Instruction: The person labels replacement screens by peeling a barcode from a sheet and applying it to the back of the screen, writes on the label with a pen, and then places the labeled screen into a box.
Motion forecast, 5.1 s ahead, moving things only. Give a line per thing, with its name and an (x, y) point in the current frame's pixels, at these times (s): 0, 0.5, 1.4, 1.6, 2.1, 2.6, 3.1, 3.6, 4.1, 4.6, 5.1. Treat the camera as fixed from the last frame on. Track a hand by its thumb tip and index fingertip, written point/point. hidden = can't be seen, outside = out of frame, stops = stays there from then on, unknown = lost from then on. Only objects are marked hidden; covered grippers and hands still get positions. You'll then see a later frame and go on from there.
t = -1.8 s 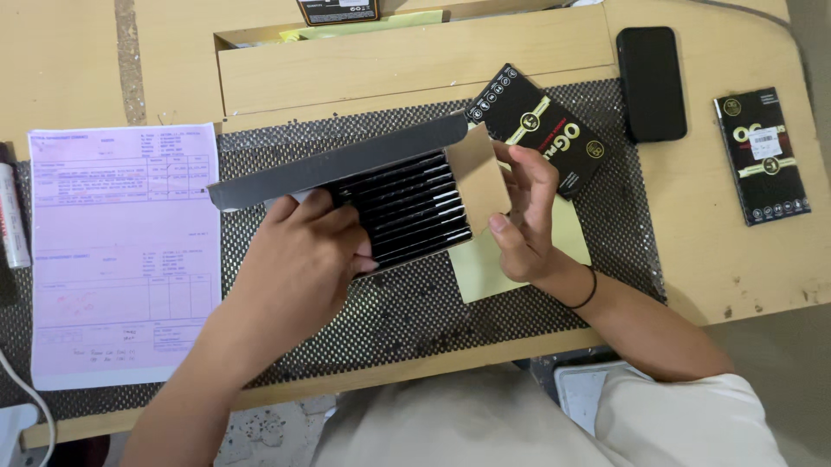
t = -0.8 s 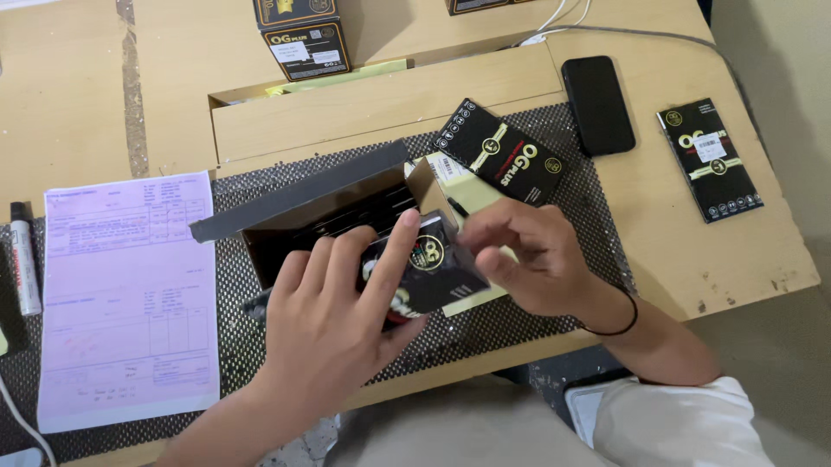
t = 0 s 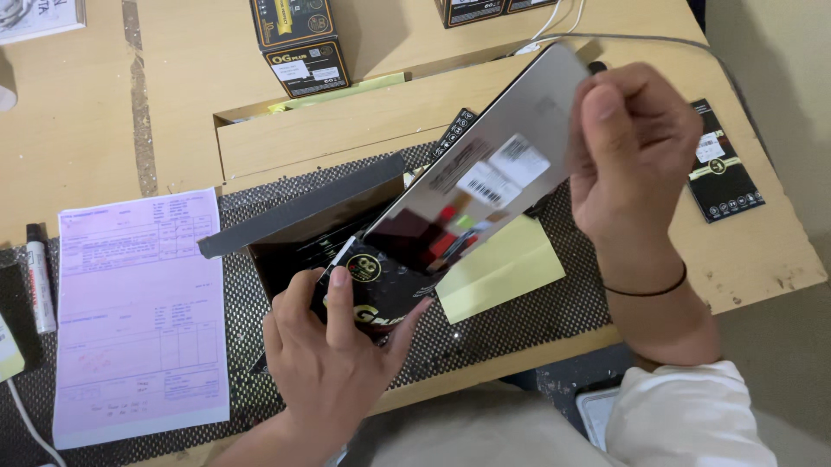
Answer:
black OG Plus screen sleeve: (353, 296) (357, 293) (368, 279) (350, 273) (355, 296) (351, 287) (349, 298) hidden hidden hidden hidden
glossy screen with barcode labels: (474, 175) (487, 145) hidden hidden hidden hidden hidden hidden hidden hidden hidden
black OG Plus screen sleeve: hidden hidden hidden hidden hidden hidden hidden (358, 288) (359, 290) (370, 307) (324, 299)
left hand: (423, 304)/(336, 276) (430, 297)/(336, 261) (324, 292)/(329, 269) (310, 285)/(317, 272) (299, 326)/(311, 294) (339, 296)/(337, 284) (332, 318)/(346, 292) (326, 303)/(331, 320) (401, 347)/(334, 274) (378, 308)/(394, 274) (375, 317)/(328, 258)
right hand: (601, 96)/(585, 120) (605, 65)/(583, 87) (445, 277)/(486, 225) (438, 260)/(457, 254) (394, 298)/(396, 273) (425, 285)/(432, 266) (403, 271)/(395, 270) (414, 269)/(421, 267) (439, 268)/(436, 242) (434, 297)/(418, 281) (499, 181)/(502, 146)

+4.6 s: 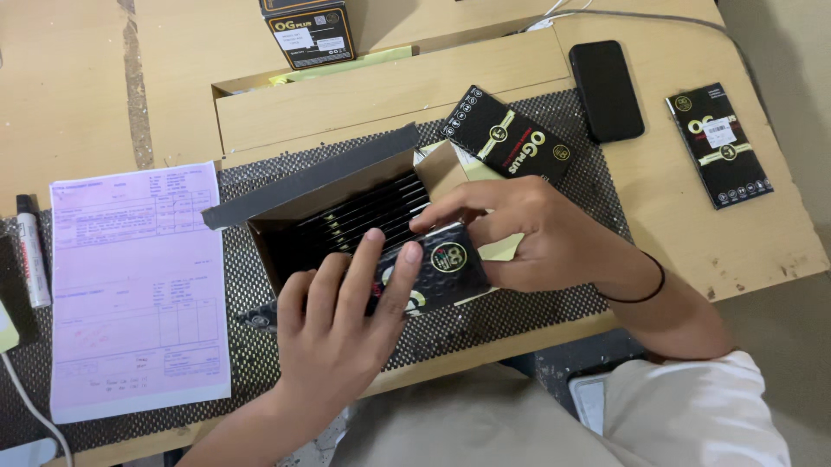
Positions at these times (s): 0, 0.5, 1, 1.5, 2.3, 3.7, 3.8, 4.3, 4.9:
black and gold OG Plus cardboard box: (344, 227) (344, 227) (344, 227) (344, 227) (344, 227) (344, 223) (347, 227) (364, 249) (471, 10)
black OG Plus screen sleeve: (387, 283) (339, 274) (402, 251) (365, 268) hidden hidden hidden hidden hidden
left hand: (393, 284)/(412, 249) (391, 294)/(344, 232) (332, 281)/(352, 238) (304, 307)/(346, 268) (303, 310)/(292, 267) (336, 299)/(331, 265) (331, 318)/(333, 269) (333, 320)/(288, 217) (272, 240)/(258, 226)
right hand: (453, 273)/(436, 257) (523, 155)/(527, 119) (487, 246)/(502, 206) (442, 255)/(439, 229) (473, 206)/(455, 214) (430, 257)/(427, 249) (422, 260)/(431, 253) (445, 272)/(418, 206) (481, 97)/(541, 19)

